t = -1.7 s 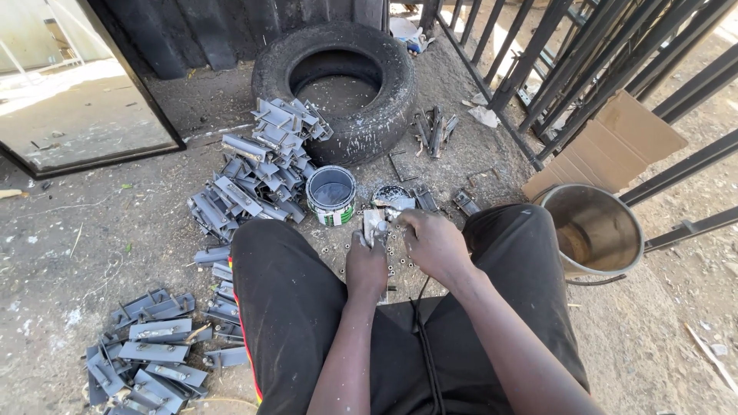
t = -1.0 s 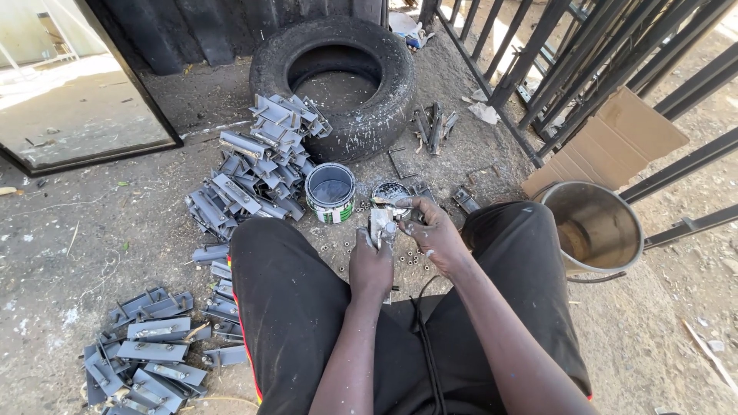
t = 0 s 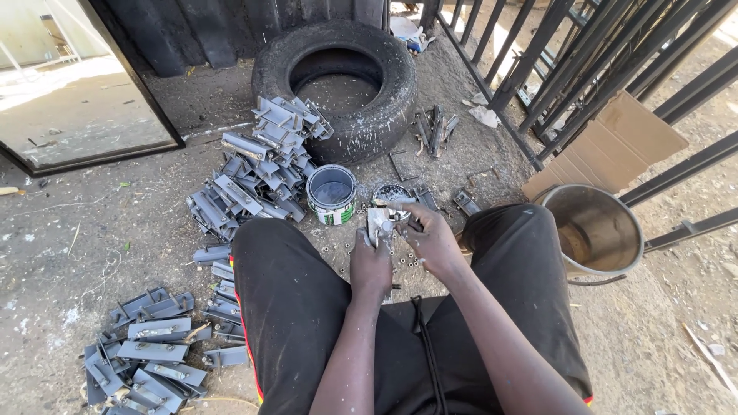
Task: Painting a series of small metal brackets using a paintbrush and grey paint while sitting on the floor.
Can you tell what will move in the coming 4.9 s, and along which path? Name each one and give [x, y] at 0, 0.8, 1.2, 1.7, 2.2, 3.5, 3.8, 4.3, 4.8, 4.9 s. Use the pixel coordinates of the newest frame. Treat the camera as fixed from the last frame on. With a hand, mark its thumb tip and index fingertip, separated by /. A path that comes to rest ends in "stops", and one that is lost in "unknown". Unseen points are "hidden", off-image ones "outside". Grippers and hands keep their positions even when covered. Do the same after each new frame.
metal angle bracket with holes: [378, 225] [379, 226] [379, 227] [366, 239] [382, 247] [392, 220] [375, 194] [382, 178] [354, 194] [358, 192]
narrow metal clamp strip with bolts: hidden hidden hidden [377, 238] [399, 238] [404, 211] [389, 187] [403, 190] [419, 191] [413, 207]
left hand: [382, 236]/[378, 238] [382, 235]/[377, 240] [380, 237]/[378, 241] [355, 230]/[364, 235] [380, 233]/[374, 227] [376, 211]/[379, 213] [354, 193]/[352, 195] [376, 177]/[374, 178] [355, 177]/[349, 177] [358, 171]/[351, 175]
right hand: [395, 227]/[389, 204] [398, 224]/[396, 210] [396, 225]/[390, 213] [377, 251]/[385, 248] [400, 244]/[399, 247] [391, 218]/[396, 220] [377, 192]/[378, 196] [385, 198]/[387, 196] [410, 195]/[407, 194] [404, 214]/[402, 213]

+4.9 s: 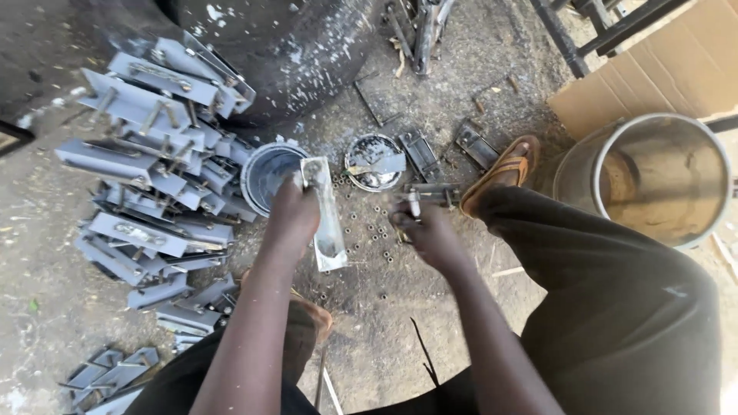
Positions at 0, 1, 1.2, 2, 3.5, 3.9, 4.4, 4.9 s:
metal angle bracket with holes: [324, 214] [205, 135] [211, 152] [257, 153] [212, 103] [116, 131] [122, 150] [141, 149]
paintbrush with green-tipped handle: [376, 167] [377, 171] [387, 154] [289, 88] [376, 88] [294, 165] [286, 164] [288, 173]
left hand: [316, 184]/[307, 176] [185, 132]/[205, 110] [171, 122]/[211, 124] [233, 174]/[247, 154] [168, 142]/[194, 149] [82, 167]/[110, 168] [86, 180]/[120, 170] [96, 179]/[121, 170]
right hand: [402, 223]/[397, 217] [386, 172]/[383, 161] [387, 167]/[385, 157] [297, 90]/[280, 65] [375, 71]/[380, 90] [307, 167]/[310, 163] [296, 165]/[310, 178] [291, 177]/[306, 184]

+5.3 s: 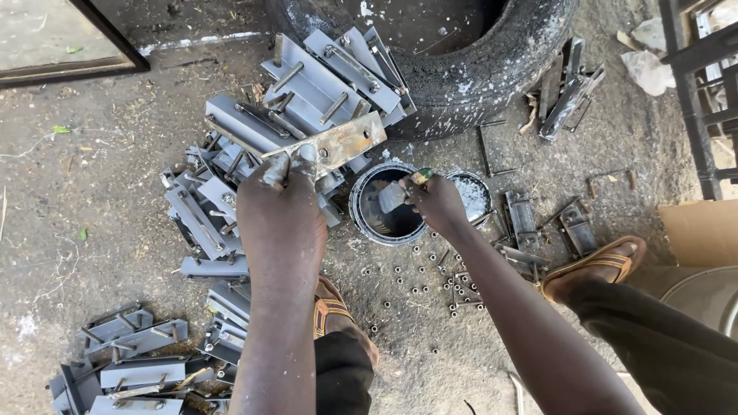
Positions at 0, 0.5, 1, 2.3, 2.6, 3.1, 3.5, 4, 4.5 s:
metal angle bracket with holes: [332, 148] [344, 141] [399, 122] [506, 151] [518, 152] [514, 150] [516, 145] [510, 142] [496, 153]
paintbrush with green-tipped handle: [407, 187] [393, 205] [512, 159] [728, 145] [734, 142] outside outside [690, 137] [644, 151]
left hand: [300, 169]/[310, 164] [303, 162]/[303, 141] [347, 143]/[346, 136] [460, 167]/[444, 154] [468, 163]/[463, 150] [457, 161]/[461, 150] [461, 161]/[460, 152] [464, 165]/[458, 158] [466, 172]/[469, 163]
right hand: [409, 184]/[414, 192] [395, 200]/[398, 203] [538, 149]/[532, 152] [730, 150]/[721, 133] [733, 146]/[717, 135] outside/[734, 136] outside [685, 147]/[679, 121] [645, 157]/[629, 135]

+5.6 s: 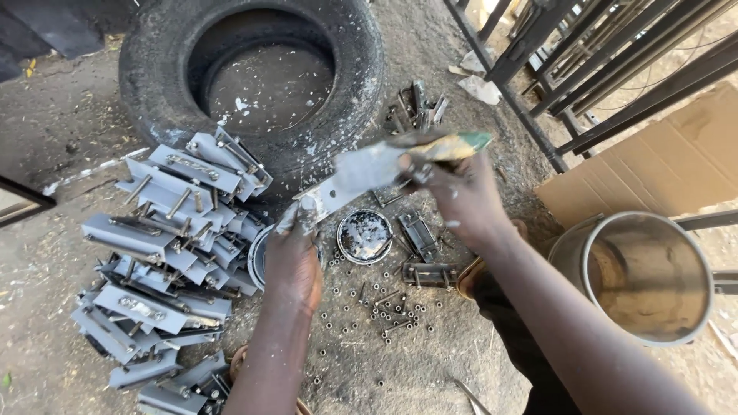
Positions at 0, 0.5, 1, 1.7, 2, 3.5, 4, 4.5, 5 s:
metal angle bracket with holes: [340, 190] [338, 183] [350, 178] [384, 206] [368, 202] [415, 238] [407, 231] [405, 236] [399, 217]
paintbrush with green-tipped handle: [409, 157] [399, 170] [469, 121] [403, 141] [442, 150] [442, 139] [435, 144] [420, 164] [427, 151]
left hand: [305, 215]/[310, 208] [300, 210]/[302, 192] [312, 214]/[314, 197] [336, 232]/[348, 213] [325, 224]/[329, 205] [356, 241]/[359, 216] [349, 233]/[349, 202] [349, 232]/[353, 201] [336, 232]/[344, 214]
right hand: [405, 157]/[402, 132] [395, 172]/[388, 156] [465, 114]/[463, 110] [404, 144]/[394, 138] [445, 153]/[438, 145] [440, 138]/[431, 126] [432, 146]/[425, 132] [435, 165]/[415, 155] [434, 146]/[425, 138]

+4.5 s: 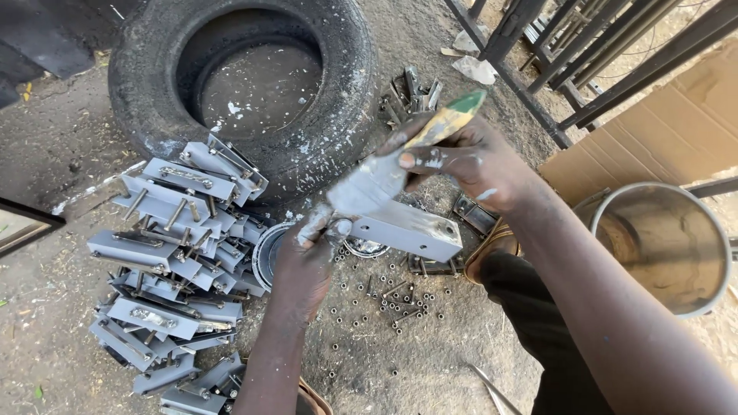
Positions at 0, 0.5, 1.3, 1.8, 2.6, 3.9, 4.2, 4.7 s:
metal angle bracket with holes: [398, 227] [391, 209] [318, 184] [318, 190] [340, 206] [350, 217] [366, 225] [377, 232]
paintbrush with green-tipped handle: [404, 154] [412, 139] [443, 136] [449, 121] [395, 161] [415, 172] [433, 180] [452, 186]
left hand: [341, 227]/[343, 196] [328, 228]/[335, 209] [264, 210]/[265, 184] [266, 214]/[265, 189] [287, 223]/[290, 200] [294, 228]/[302, 205] [312, 233]/[317, 217] [322, 235]/[333, 219]
right hand: [418, 154]/[398, 145] [417, 134]/[409, 126] [444, 138]/[435, 131] [448, 124]/[444, 106] [392, 180]/[380, 150] [432, 180]/[407, 169] [450, 198]/[438, 159] [485, 195]/[463, 176]

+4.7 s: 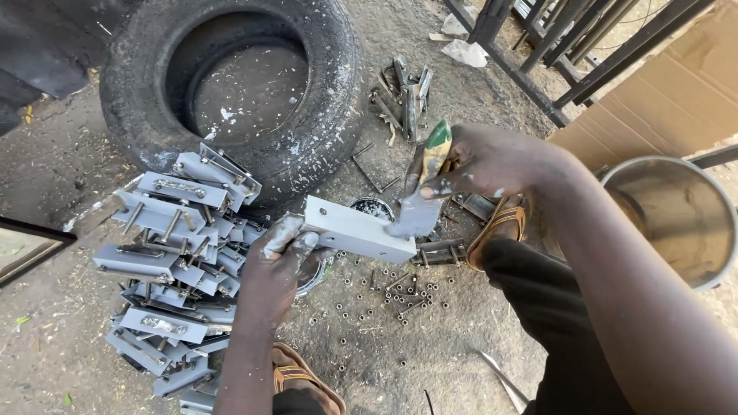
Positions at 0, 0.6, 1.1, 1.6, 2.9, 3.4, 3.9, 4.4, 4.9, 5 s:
metal angle bracket with holes: [359, 231] [327, 231] [341, 245] [315, 211] [306, 217] [285, 207] [315, 236] [318, 241] [225, 232] [205, 235]
paintbrush with green-tipped handle: [427, 179] [410, 150] [386, 152] [380, 164] [354, 174] [403, 166] [347, 224] [364, 229] [340, 215] [319, 230]
left hand: [304, 239]/[313, 222] [297, 248]/[307, 232] [330, 263]/[341, 248] [273, 224]/[277, 212] [262, 235]/[262, 234] [257, 219]/[259, 212] [302, 257]/[313, 242] [314, 250]/[323, 268] [185, 298]/[200, 281] [161, 308]/[172, 288]
right hand: [459, 186]/[437, 168] [414, 147]/[400, 143] [382, 153]/[373, 149] [382, 159]/[379, 153] [360, 179]/[351, 163] [395, 165]/[390, 164] [359, 228]/[329, 218] [345, 234]/[336, 242] [335, 217]/[347, 216] [314, 225]/[322, 229]

